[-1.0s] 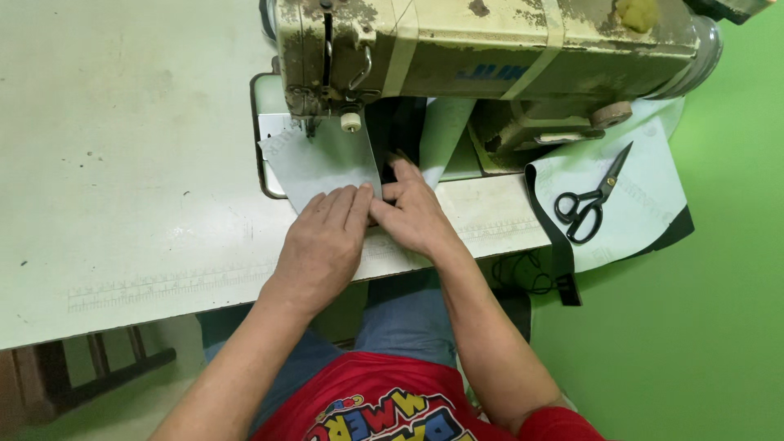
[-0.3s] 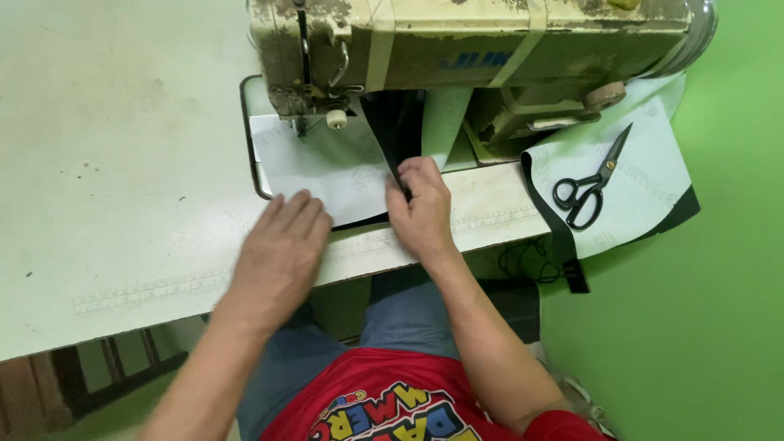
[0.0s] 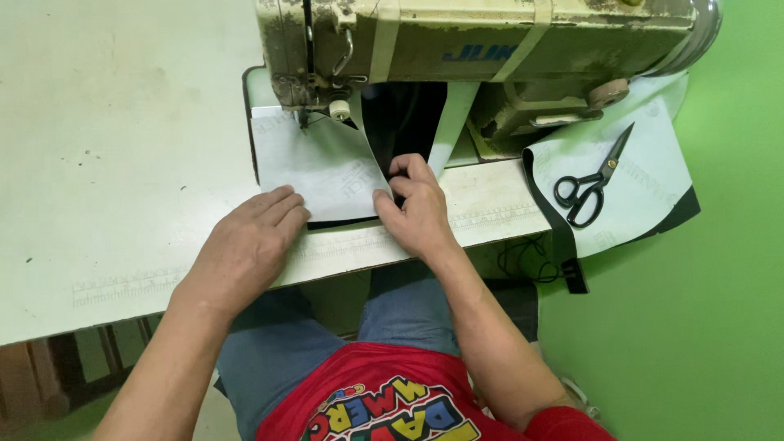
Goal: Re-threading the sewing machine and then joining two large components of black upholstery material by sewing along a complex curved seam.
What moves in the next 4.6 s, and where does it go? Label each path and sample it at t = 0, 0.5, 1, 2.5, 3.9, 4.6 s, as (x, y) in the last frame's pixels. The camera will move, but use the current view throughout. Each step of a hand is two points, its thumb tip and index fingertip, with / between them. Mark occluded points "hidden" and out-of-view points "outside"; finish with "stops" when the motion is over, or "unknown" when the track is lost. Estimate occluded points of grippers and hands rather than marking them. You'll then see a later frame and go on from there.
black upholstery panels with white backing: (358, 154) (349, 162) (348, 157) (342, 139) (344, 147) (330, 132)
left hand: (287, 225)/(304, 215) (286, 228)/(300, 210) (310, 220)/(323, 210) (318, 128)/(312, 132) (327, 206)/(323, 205) (322, 163)/(310, 165)
right hand: (377, 195)/(394, 208) (367, 211)/(381, 216) (363, 209)/(393, 204) (341, 120)/(351, 113) (347, 208)/(349, 202) (343, 158)/(339, 159)

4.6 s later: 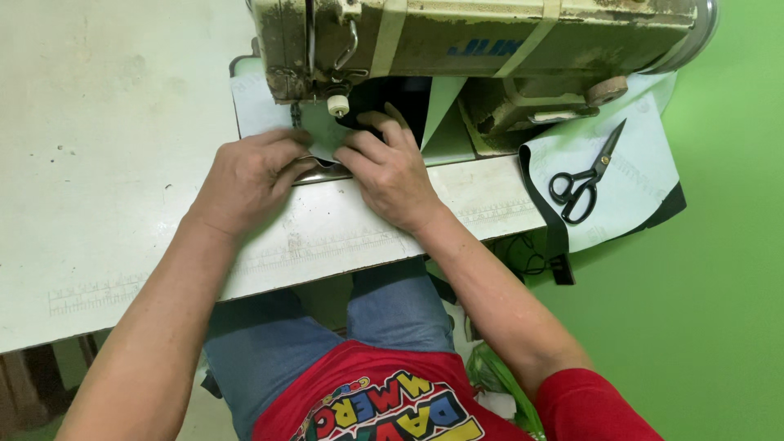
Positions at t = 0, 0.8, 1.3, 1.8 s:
black upholstery panels with white backing: (328, 127) (323, 120) (323, 119) (319, 111)
left hand: (319, 160)/(306, 161) (302, 143)/(296, 143) (303, 139)/(300, 145) (290, 129)/(295, 121)
right hand: (342, 155)/(337, 156) (337, 144)/(334, 148) (336, 140)/(334, 144) (335, 135)/(324, 115)

